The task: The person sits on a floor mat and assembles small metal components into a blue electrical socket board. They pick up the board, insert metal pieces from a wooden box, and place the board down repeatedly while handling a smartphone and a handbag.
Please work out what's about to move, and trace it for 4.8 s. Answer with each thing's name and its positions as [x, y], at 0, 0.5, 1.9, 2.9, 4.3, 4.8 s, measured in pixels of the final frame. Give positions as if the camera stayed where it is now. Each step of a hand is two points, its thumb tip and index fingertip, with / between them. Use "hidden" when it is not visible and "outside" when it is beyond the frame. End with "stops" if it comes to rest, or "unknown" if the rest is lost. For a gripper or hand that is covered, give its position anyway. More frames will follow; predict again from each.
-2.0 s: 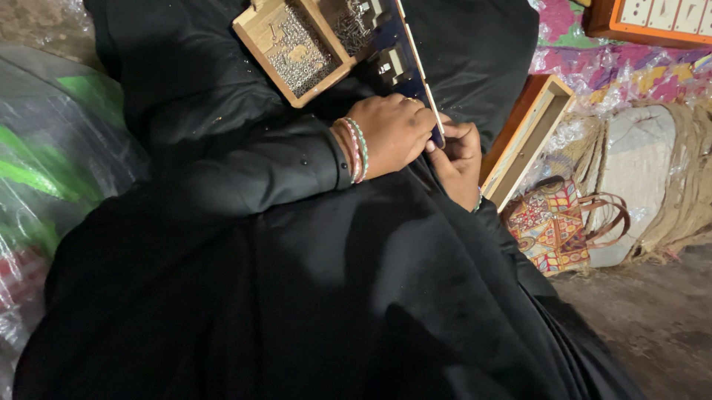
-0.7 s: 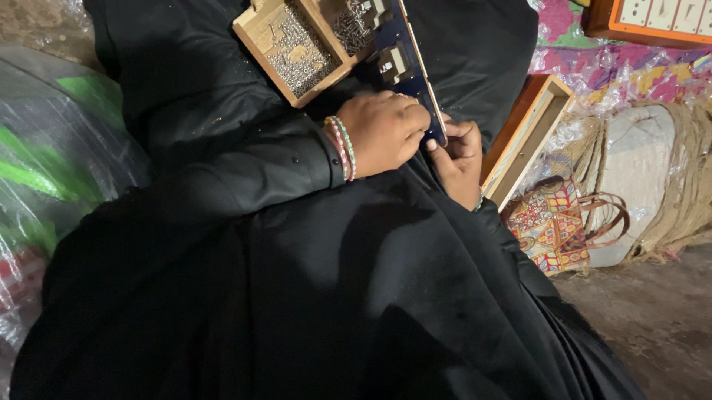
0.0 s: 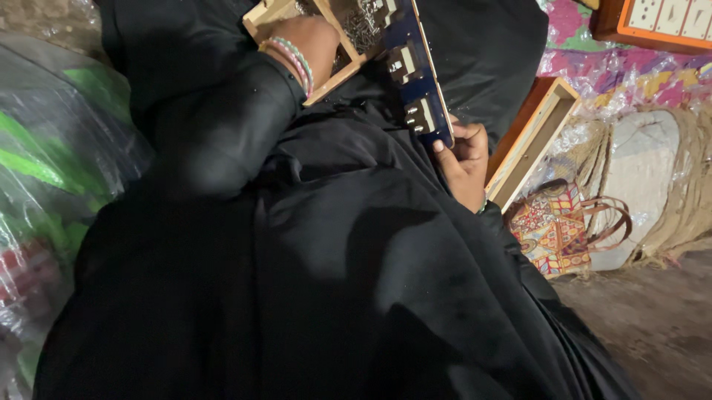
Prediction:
left hand: [319, 50]/[316, 52] [328, 45]/[322, 34] [433, 134]/[441, 115] [432, 137]/[440, 120] [436, 137]/[439, 125] [434, 138]/[443, 125]

